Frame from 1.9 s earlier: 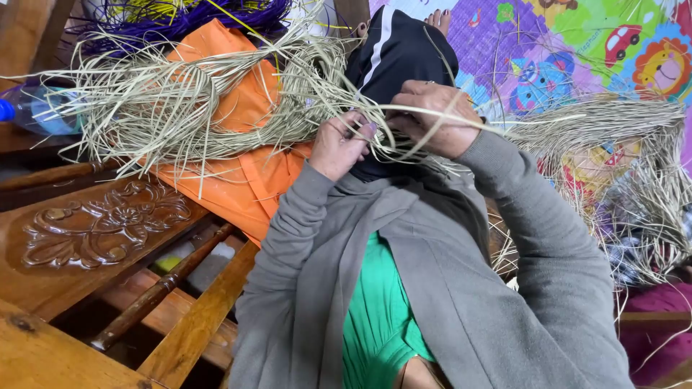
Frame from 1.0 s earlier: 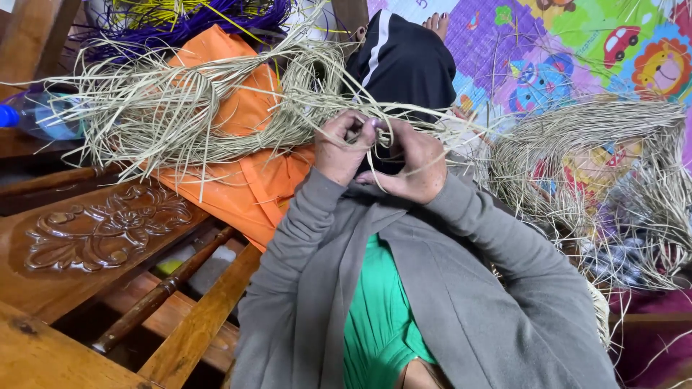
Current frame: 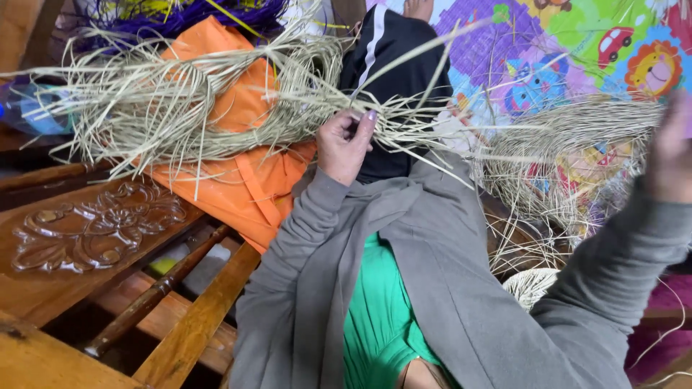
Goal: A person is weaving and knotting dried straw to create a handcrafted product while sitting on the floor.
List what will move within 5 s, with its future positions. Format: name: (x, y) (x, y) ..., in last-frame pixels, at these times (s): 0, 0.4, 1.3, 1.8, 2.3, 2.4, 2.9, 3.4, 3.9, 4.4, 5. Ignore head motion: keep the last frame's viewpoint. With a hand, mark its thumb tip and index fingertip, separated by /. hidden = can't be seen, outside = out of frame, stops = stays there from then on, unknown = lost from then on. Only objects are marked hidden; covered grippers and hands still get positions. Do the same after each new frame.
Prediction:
partly woven straw bunch: (370, 112) (376, 121) (386, 122) (352, 124) (355, 125) (358, 123) (361, 126) (361, 126) (361, 126) (365, 120) (368, 122)
left hand: (371, 117)/(370, 130) (381, 124)/(381, 138) (387, 131)/(381, 136) (365, 121)/(359, 130) (368, 126)/(364, 132) (365, 125)/(353, 121) (444, 182)/(469, 152) (450, 189)/(450, 188) (450, 198)/(446, 191) (379, 143)/(373, 127) (301, 142)/(298, 134)
right hand: (650, 81)/(667, 78) (407, 137)/(398, 136) (404, 144)/(405, 143) (524, 136)/(520, 137) (574, 143)/(573, 139) (596, 134)/(592, 136) (468, 166)/(468, 174) (456, 190)/(469, 194) (471, 183)/(470, 181) (392, 134)/(392, 128) (411, 112)/(413, 105)

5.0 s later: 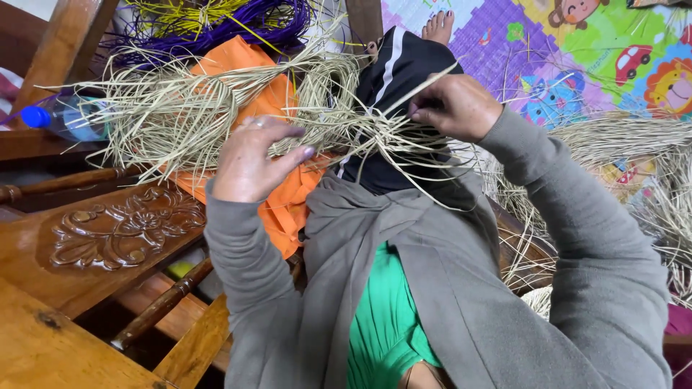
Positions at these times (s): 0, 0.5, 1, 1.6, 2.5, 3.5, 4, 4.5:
partly woven straw bunch: (376, 130) (376, 127) (378, 128) (396, 123) (396, 124) (392, 113) (393, 120) (386, 135)
left hand: (307, 149)/(304, 141) (366, 146)/(365, 143) (372, 147)/(368, 145) (337, 167)/(333, 169) (321, 175)/(321, 176) (383, 137)/(384, 129) (388, 134)/(391, 135) (388, 143)/(386, 144)
right hand: (415, 119)/(417, 113) (387, 129)/(387, 119) (386, 137)/(390, 131) (395, 130)/(399, 124) (396, 129)/(396, 121) (402, 130)/(402, 125) (406, 132)/(407, 126) (448, 122)/(448, 118)

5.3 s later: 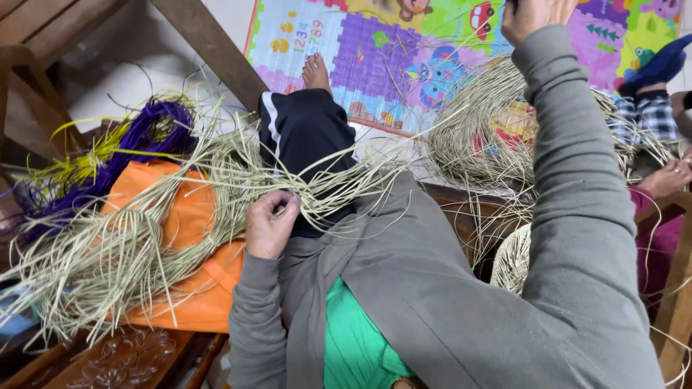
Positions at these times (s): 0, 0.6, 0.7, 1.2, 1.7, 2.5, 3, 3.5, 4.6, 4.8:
partly woven straw bunch: (301, 192) (310, 196) (310, 192) (306, 194) (300, 195) (304, 196) (303, 196) (308, 197) (288, 179) (286, 173)
left hand: (295, 201)/(293, 200) (304, 203)/(302, 203) (306, 207)/(303, 204) (302, 208)/(308, 208) (302, 199)/(305, 205) (301, 198)/(302, 205) (303, 200)/(304, 208) (309, 201)/(309, 205) (290, 188)/(290, 187) (288, 183)/(288, 184)
right hand: (509, 4)/(510, 6) (356, 195)/(352, 190) (334, 208)/(332, 202) (324, 205)/(326, 202) (317, 185)/(316, 181) (328, 131)/(329, 130) (373, 65)/(375, 67) (469, 2)/(466, 6) outside (372, 146)/(371, 139)

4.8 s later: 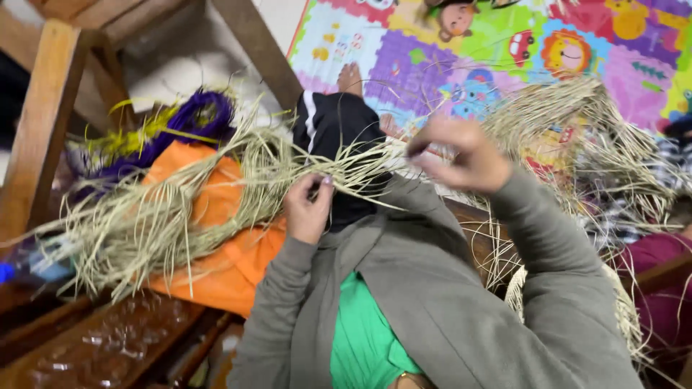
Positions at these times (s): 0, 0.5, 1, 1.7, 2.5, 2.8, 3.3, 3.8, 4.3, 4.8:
partly woven straw bunch: (329, 173) (316, 176) (329, 178) (349, 202) (341, 205) (339, 203) (325, 185) (304, 181) stops
left hand: (329, 183)/(329, 184) (319, 184)/(319, 186) (335, 195)/(333, 192) (345, 213)/(345, 211) (345, 221)/(340, 218) (332, 208)/(333, 208) (320, 192)/(318, 188) (307, 186)/(306, 192) (301, 186)/(303, 197) (297, 185)/(303, 195)
right hand: (416, 153)/(416, 147) (332, 187)/(337, 177) (337, 184)/(330, 179) (365, 218)/(365, 212) (350, 212)/(350, 203) (352, 210)/(363, 208) (345, 233)/(343, 211) (311, 212)/(319, 196) (316, 199)/(319, 197) (311, 203)/(320, 204)

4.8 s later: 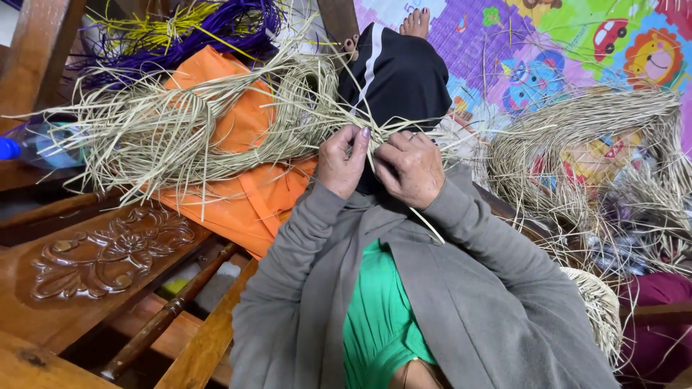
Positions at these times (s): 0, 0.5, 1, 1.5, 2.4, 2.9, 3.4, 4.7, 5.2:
partly woven straw bunch: (370, 132) (373, 135) (376, 129) (376, 130) (377, 127) (376, 128) (377, 130) (380, 140) (383, 141)
left hand: (364, 132)/(365, 145) (367, 147)/(368, 146) (373, 133)/(373, 140) (367, 130)/(373, 145) (384, 143)/(376, 139) (370, 131)/(374, 140) (369, 133)/(374, 140) (363, 148)/(364, 143) (377, 149)/(372, 147)
right hand: (373, 158)/(382, 161) (366, 177)/(385, 165) (384, 151)/(397, 142) (388, 156)/(390, 155) (483, 203)/(471, 143) (510, 208)/(471, 180) (488, 193)/(469, 166) (384, 175)/(383, 170) (386, 176)/(383, 168)

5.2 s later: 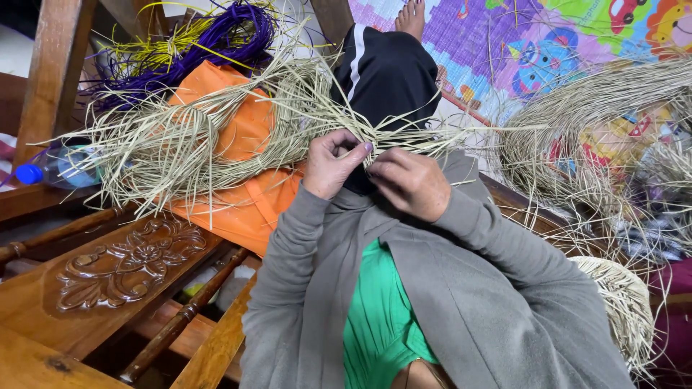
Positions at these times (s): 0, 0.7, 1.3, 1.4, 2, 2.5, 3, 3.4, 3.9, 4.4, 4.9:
partly woven straw bunch: (370, 140) (382, 137) (383, 140) (381, 141) (384, 128) (382, 132) (384, 129) (381, 134) stops
left hand: (367, 148)/(363, 147) (378, 150)/(374, 145) (382, 156)/(380, 145) (379, 154)/(378, 147) (394, 143)/(371, 151) (400, 139)/(385, 152) (386, 136)/(382, 141) (367, 167)/(357, 163) (371, 146)/(368, 146) (376, 152)/(373, 153) (370, 146)/(373, 144)
right hand: (373, 175)/(370, 168) (396, 149)/(393, 138) (393, 157)/(397, 151) (394, 160)/(397, 156) (342, 198)/(345, 199) (310, 225)/(306, 224) (382, 163)/(401, 141) (379, 158)/(391, 147) (376, 164)/(389, 149) (381, 150)/(375, 140) (381, 152)/(384, 149)

